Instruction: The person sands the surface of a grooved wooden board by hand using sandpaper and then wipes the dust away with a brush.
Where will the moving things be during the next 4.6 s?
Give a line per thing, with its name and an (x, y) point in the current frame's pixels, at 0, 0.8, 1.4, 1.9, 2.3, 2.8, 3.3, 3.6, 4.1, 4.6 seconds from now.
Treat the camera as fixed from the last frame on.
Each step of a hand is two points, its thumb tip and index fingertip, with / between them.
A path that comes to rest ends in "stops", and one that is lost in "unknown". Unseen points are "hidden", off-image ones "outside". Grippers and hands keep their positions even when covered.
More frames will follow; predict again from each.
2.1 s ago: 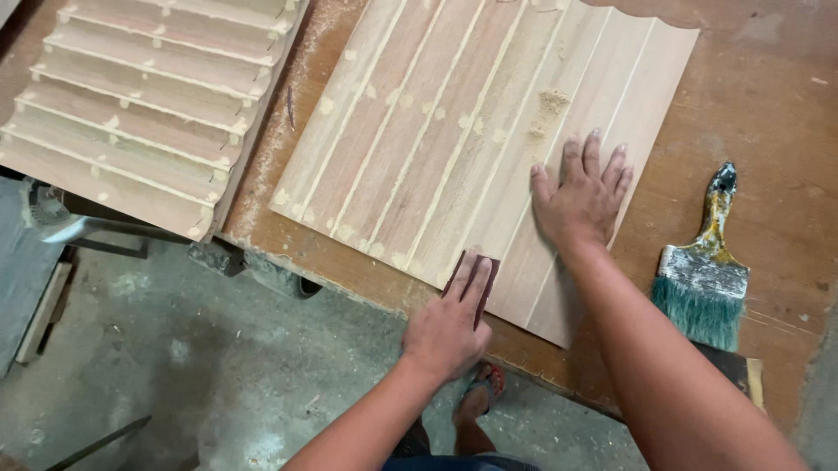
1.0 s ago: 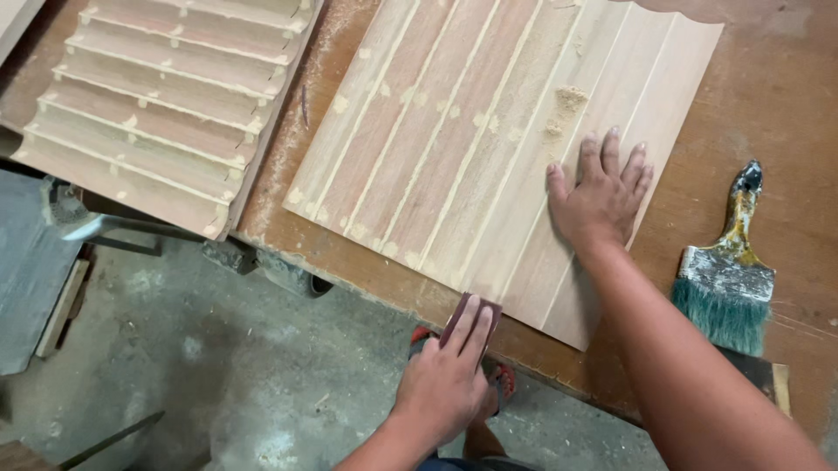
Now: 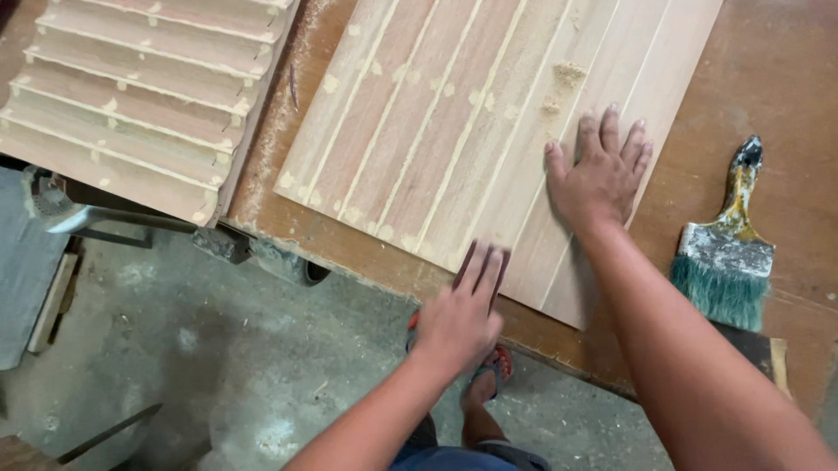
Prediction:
folded maroon sandpaper: (481, 275) (475, 291) (481, 279) (480, 277) (475, 286) (483, 272) (468, 301) (469, 294) (412, 372) (463, 363)
left hand: (485, 326)/(497, 261) (483, 335)/(489, 270) (484, 326)/(494, 263) (479, 327)/(491, 262) (487, 328)/(485, 264) (492, 319)/(489, 255) (482, 334)/(482, 271) (481, 332)/(486, 268) (395, 417)/(423, 316) (476, 276)/(505, 194)
right hand: (547, 148)/(583, 120) (548, 146)/(583, 119) (547, 147)/(581, 122) (548, 148)/(582, 122) (549, 145)/(582, 117) (547, 142)/(581, 114) (547, 147)/(580, 119) (546, 148)/(579, 121) (498, 287)/(514, 249) (458, 390)/(467, 380)

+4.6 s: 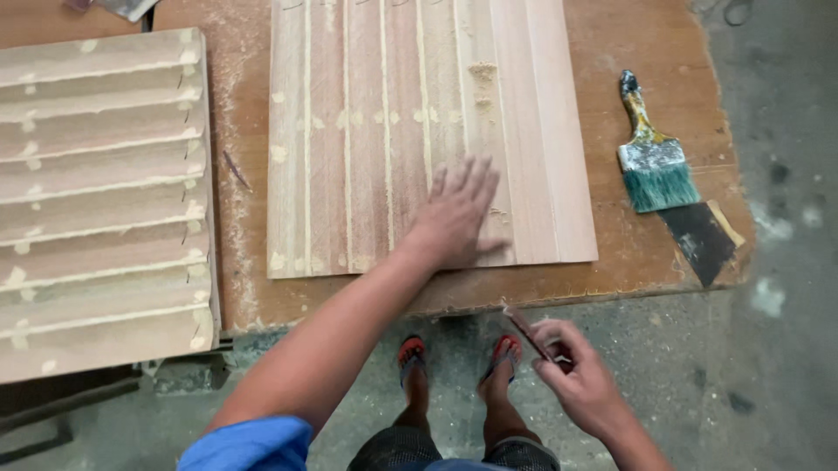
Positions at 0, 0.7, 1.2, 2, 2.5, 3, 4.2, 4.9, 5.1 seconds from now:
folded maroon sandpaper: (532, 339) (498, 280) (495, 278) (491, 260) (497, 279) (500, 279) (494, 261) (497, 266) (496, 243)
left hand: (514, 256)/(501, 180) (467, 170)/(425, 129) stops
right hand: (540, 363)/(545, 349) (482, 303)/(491, 259) (481, 300)/(487, 254) (477, 291)/(488, 246) (480, 294)/(489, 250) (479, 297)/(490, 251) (478, 290)/(494, 246) (460, 297)/(490, 248) (447, 278)/(488, 231)

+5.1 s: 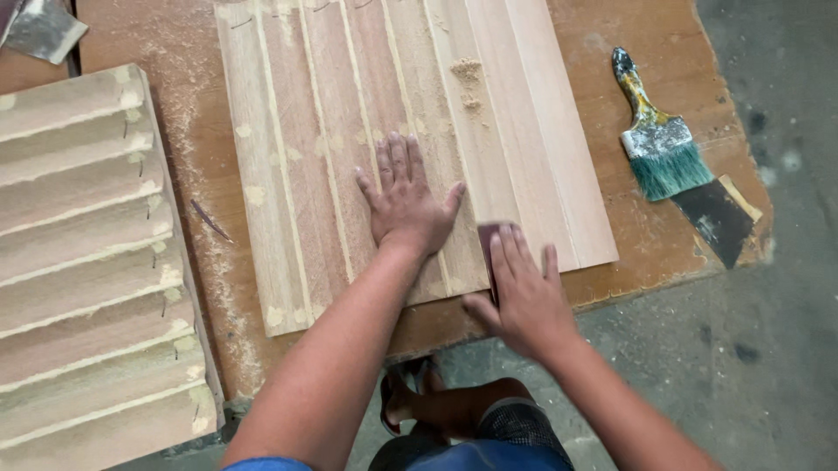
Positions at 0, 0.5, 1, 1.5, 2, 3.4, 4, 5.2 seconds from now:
folded maroon sandpaper: (501, 255) (499, 247) (509, 267) (497, 239) (489, 211) (495, 216) (495, 198) (494, 193)
left hand: (461, 180)/(409, 139) (457, 177)/(405, 135) (457, 178)/(403, 134) (457, 179)/(404, 136) (456, 178)/(404, 135) (447, 173)/(404, 136) (443, 177)/(406, 139) (440, 173)/(407, 138)
right hand: (455, 301)/(490, 242) (454, 309)/(491, 238) (462, 338)/(498, 249) (457, 315)/(490, 230) (425, 239)/(472, 190) (450, 277)/(480, 207) (448, 228)/(468, 173) (462, 217)/(471, 174)

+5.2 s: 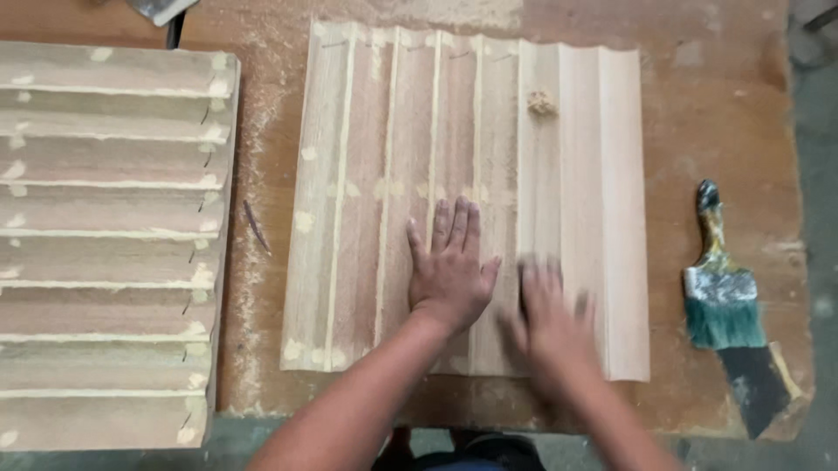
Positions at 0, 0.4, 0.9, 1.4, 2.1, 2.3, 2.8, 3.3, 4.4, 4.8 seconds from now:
folded maroon sandpaper: (540, 289) (541, 300) (544, 292) (541, 222) (542, 215) (537, 364) (566, 453) (647, 448) (552, 280) (550, 265)
left hand: (495, 256)/(472, 207) (496, 259)/(473, 210) (497, 253)/(471, 204) (497, 252)/(473, 206) (499, 251)/(472, 198) (493, 252)/(467, 198) (585, 386)/(552, 297) outside/(707, 449) (642, 356)/(557, 276) (648, 335)/(555, 258)
right hand: (501, 303)/(522, 259) (500, 319)/(522, 273) (498, 306)/(521, 254) (502, 238)/(525, 192) (509, 233)/(527, 184) (535, 387)/(528, 341) (590, 457)/(579, 441) (638, 420)/(617, 371) (587, 209)/(605, 171) (584, 209)/(603, 172)

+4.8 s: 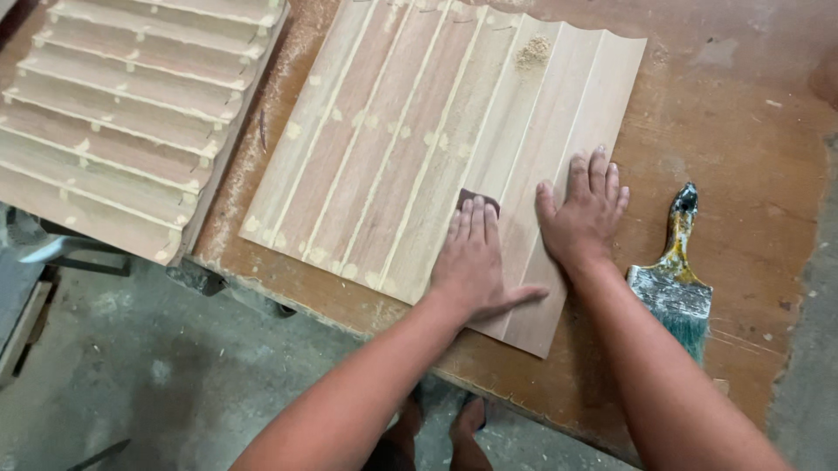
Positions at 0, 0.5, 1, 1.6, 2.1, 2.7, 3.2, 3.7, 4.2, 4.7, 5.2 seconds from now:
folded maroon sandpaper: (474, 218) (471, 235) (455, 281) (448, 282) (464, 242) (463, 252) (443, 302) (452, 276) (460, 271) (470, 241) (477, 206)
left hand: (547, 310)/(489, 219) (542, 322)/(484, 235) (519, 354)/(472, 260) (526, 356)/(466, 264) (542, 335)/(485, 235) (530, 346)/(479, 248) (520, 391)/(465, 291) (537, 359)/(474, 268) (541, 343)/(481, 251) (544, 328)/(486, 233) (546, 292)/(498, 204)

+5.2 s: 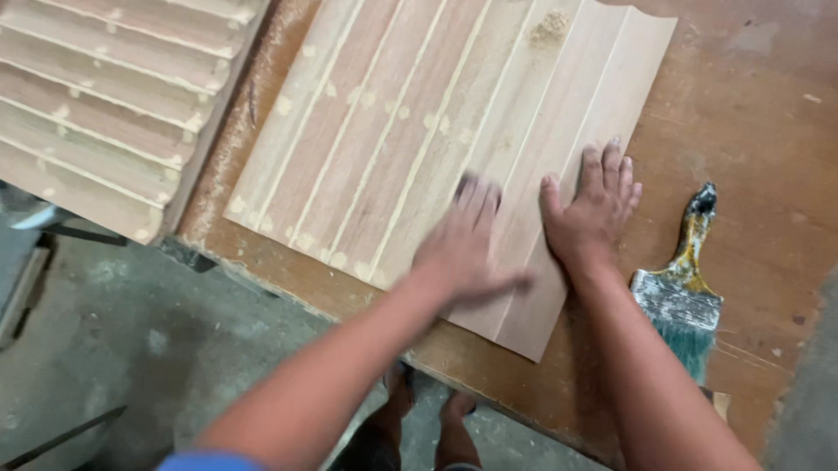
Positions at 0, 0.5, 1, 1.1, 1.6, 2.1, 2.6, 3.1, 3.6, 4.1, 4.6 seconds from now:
folded maroon sandpaper: (474, 203) (480, 201) (492, 178) (490, 172) (496, 164) (493, 181) (494, 190) (487, 196) (469, 232) (453, 269) (439, 300)
left hand: (542, 299)/(496, 201) (554, 299)/(500, 196) (560, 283)/(507, 178) (553, 283)/(504, 179) (556, 258)/(508, 168) (553, 271)/(508, 175) (558, 286)/(505, 188) (556, 296)/(502, 197) (541, 326)/(489, 219) (527, 370)/(476, 256) (509, 400)/(460, 288)

